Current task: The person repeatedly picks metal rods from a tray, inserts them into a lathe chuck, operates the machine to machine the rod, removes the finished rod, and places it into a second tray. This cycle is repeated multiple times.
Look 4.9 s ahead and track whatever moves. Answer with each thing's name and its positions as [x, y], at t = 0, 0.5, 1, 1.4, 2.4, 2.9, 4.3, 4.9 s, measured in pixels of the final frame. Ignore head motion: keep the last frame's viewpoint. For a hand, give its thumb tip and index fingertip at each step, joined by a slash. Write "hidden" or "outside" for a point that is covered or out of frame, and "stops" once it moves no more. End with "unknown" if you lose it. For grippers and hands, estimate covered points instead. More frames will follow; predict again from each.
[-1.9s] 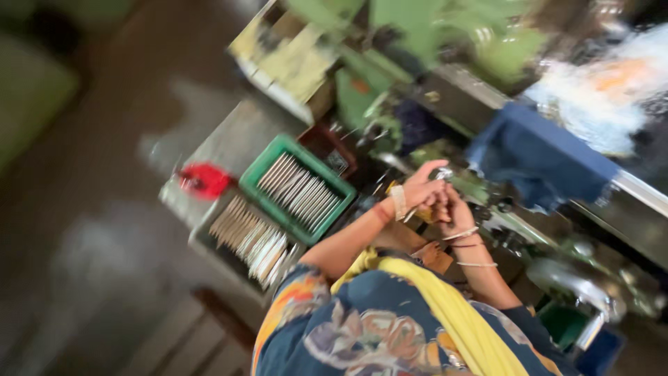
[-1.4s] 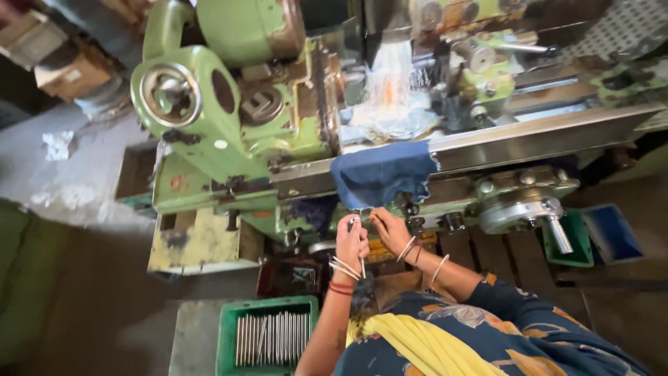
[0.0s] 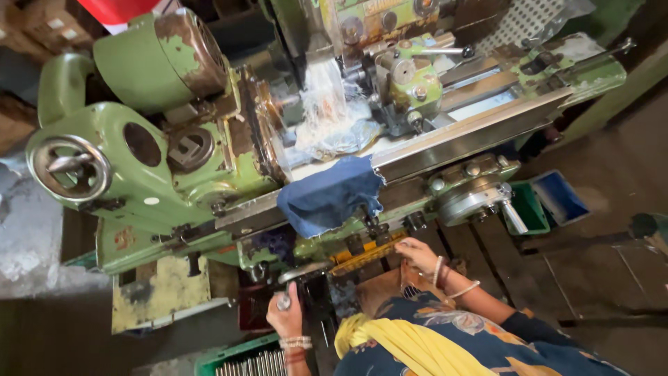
steel rod: [284, 303] [312, 270] [321, 162] [328, 87] [318, 87] [316, 90] hidden [338, 92]
small metal clamp (lathe dog): [284, 303] [312, 271] [320, 161] [325, 84] [319, 79] [319, 78] hidden hidden
steel lever with black ball knob: [440, 51] [440, 51] [445, 43] [439, 45] [444, 46] [443, 44] [446, 50] [449, 41]
left hand: [292, 283]/[289, 298] [321, 246]/[311, 263] [314, 66]/[326, 83] [324, 65]/[329, 72] [316, 60]/[320, 69] [315, 58]/[319, 66] [306, 57]/[314, 63] [303, 66]/[315, 67]
right hand: [394, 243]/[395, 247] [385, 242]/[387, 244] [483, 30]/[474, 30] [461, 27]/[462, 30] [465, 32]/[467, 35] [464, 29]/[465, 31] [464, 45]/[463, 41] [463, 21]/[464, 25]

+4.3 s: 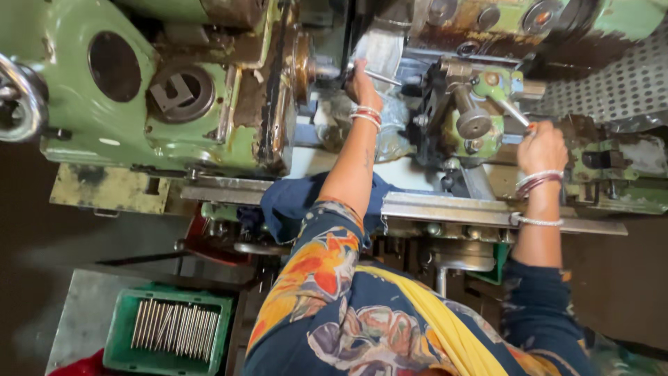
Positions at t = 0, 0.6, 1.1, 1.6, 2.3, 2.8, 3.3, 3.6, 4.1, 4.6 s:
steel rod: hidden [373, 95] [377, 77] [369, 76] [369, 76] hidden hidden hidden hidden hidden
steel rod: [378, 76] [370, 81] [376, 92] [301, 137] [167, 217] [219, 307] [216, 305] [220, 308] [218, 306] [232, 305]
small metal clamp (lathe dog): [351, 67] [346, 73] hidden hidden [156, 209] [249, 280] [232, 278] [247, 296] [233, 289] [246, 295]
left hand: [355, 48]/[362, 56] [348, 54]/[360, 60] [345, 51]/[359, 54] [400, 79]/[381, 84] [182, 209]/[175, 205] [247, 291]/[232, 283] [238, 288]/[217, 281] [253, 311]/[245, 300] [232, 298]/[218, 293] [250, 299]/[229, 290]
right hand: [534, 129]/[536, 124] [550, 104]/[548, 106] [538, 132]/[539, 119] outside/[663, 212] [401, 269]/[403, 265] [264, 271]/[261, 275] [245, 277]/[247, 287] [255, 298]/[261, 305] [249, 276]/[249, 283] [252, 291]/[251, 299]

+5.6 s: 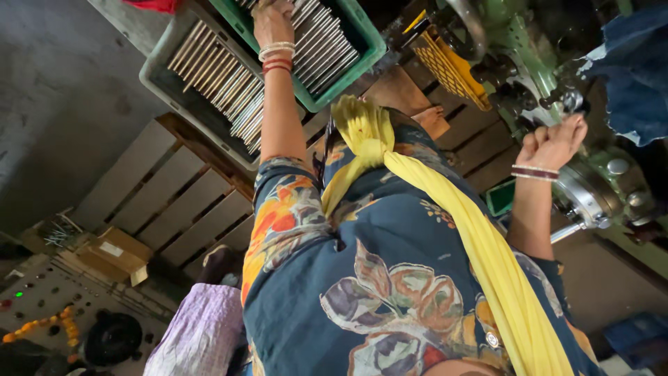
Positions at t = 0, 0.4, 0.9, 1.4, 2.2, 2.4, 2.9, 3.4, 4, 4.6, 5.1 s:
steel rod: [317, 27] [277, 18] hidden hidden hidden hidden hidden hidden hidden hidden hidden
steel rod: hidden hidden hidden hidden [476, 69] [467, 80] [514, 62] [534, 110] outside outside outside
small metal clamp (lathe dog): [571, 101] [572, 105] [568, 107] [554, 68] [493, 41] [497, 41] [510, 46] [510, 99] outside outside outside
right hand: [581, 115]/[569, 120] [578, 120]/[569, 127] [571, 123]/[560, 125] [563, 82]/[552, 91] [503, 60]/[487, 70] [518, 60]/[504, 66] [527, 55]/[504, 58] [507, 91]/[486, 112] outside outside outside

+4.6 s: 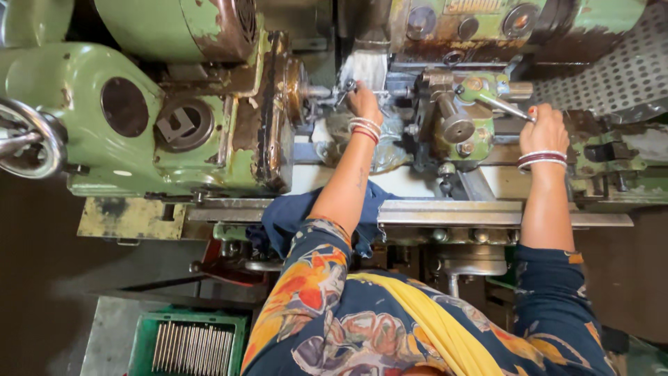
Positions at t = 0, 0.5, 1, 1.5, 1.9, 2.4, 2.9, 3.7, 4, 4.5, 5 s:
steel rod: [367, 92] [369, 92] [369, 92] [367, 103] [365, 112] [364, 108] [310, 132] [199, 182] [270, 267] [265, 301] [265, 295]
steel rod: [343, 97] [345, 97] [345, 96] [355, 97] [364, 97] [368, 92] [361, 91] [361, 91] [361, 91] hidden hidden
small metal clamp (lathe dog): [336, 91] [336, 91] [336, 91] [342, 94] hidden hidden hidden [204, 180] [269, 267] [289, 285] hidden
small metal clamp (lathe dog): [351, 86] [352, 83] [353, 83] [345, 88] [339, 92] [337, 92] [334, 91] [334, 91] [334, 91] [334, 91] hidden
left hand: [353, 69]/[357, 78] [356, 70]/[361, 77] [359, 69]/[366, 79] [342, 73]/[352, 77] [339, 72]/[353, 77] [332, 69]/[348, 70] [364, 73]/[367, 82] [209, 189]/[198, 180] [276, 272]/[266, 265] [287, 295]/[278, 285] [291, 310]/[286, 302]
right hand: [532, 110]/[536, 111] [533, 111]/[537, 113] [534, 113]/[534, 110] [535, 111]/[532, 106] [539, 110]/[536, 107] [525, 126]/[531, 127] [637, 163]/[649, 138] [452, 265]/[458, 260] [338, 264]/[337, 273] [292, 282]/[293, 288] [309, 302]/[305, 302]

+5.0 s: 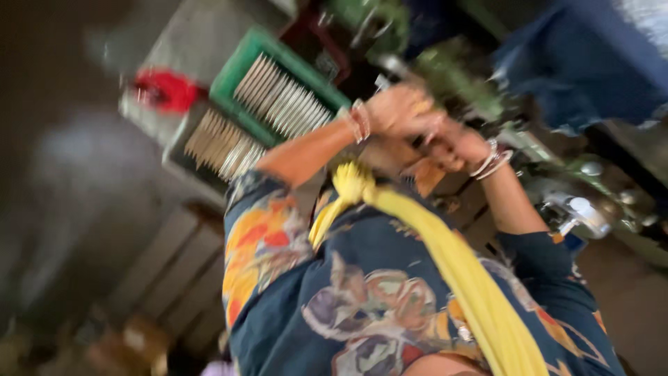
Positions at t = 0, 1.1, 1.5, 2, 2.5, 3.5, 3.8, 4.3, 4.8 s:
steel rod: hidden hidden hidden hidden hidden hidden [207, 133] [393, 91] [410, 113]
small metal clamp (lathe dog): hidden [522, 126] [509, 109] [487, 92] [508, 125] [492, 100] [489, 110] [434, 75] [437, 74]
left hand: [430, 125]/[442, 112] [248, 99]/[247, 92] [258, 174]/[251, 170] [251, 165]/[240, 170] [277, 181]/[239, 180] unknown
right hand: [437, 132]/[435, 130] [530, 136]/[522, 143] [521, 115]/[512, 124] [500, 101]/[494, 110] [518, 132]/[510, 139] [505, 104]/[500, 114] [498, 116]/[489, 124] [445, 87]/[438, 98] [458, 86]/[459, 88]

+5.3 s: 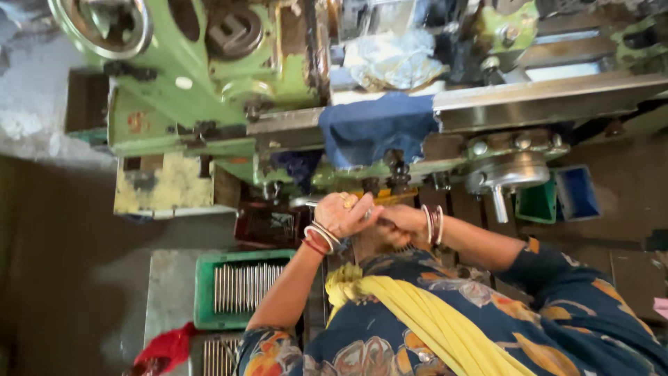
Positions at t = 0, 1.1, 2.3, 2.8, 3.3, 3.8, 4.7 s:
steel rod: hidden outside outside outside [403, 20] [402, 18] [393, 25]
steel rod: [355, 212] [405, 5] [380, 4] [388, 5] [396, 7] [399, 4] [391, 10]
small metal clamp (lathe dog): [368, 213] outside outside outside [372, 3] [369, 6] [362, 11]
left hand: [377, 209]/[364, 209] outside outside outside outside outside outside
right hand: [374, 207]/[384, 224] outside outside [568, 4]/[572, 10] outside [569, 14]/[572, 11] [579, 18]/[577, 13]

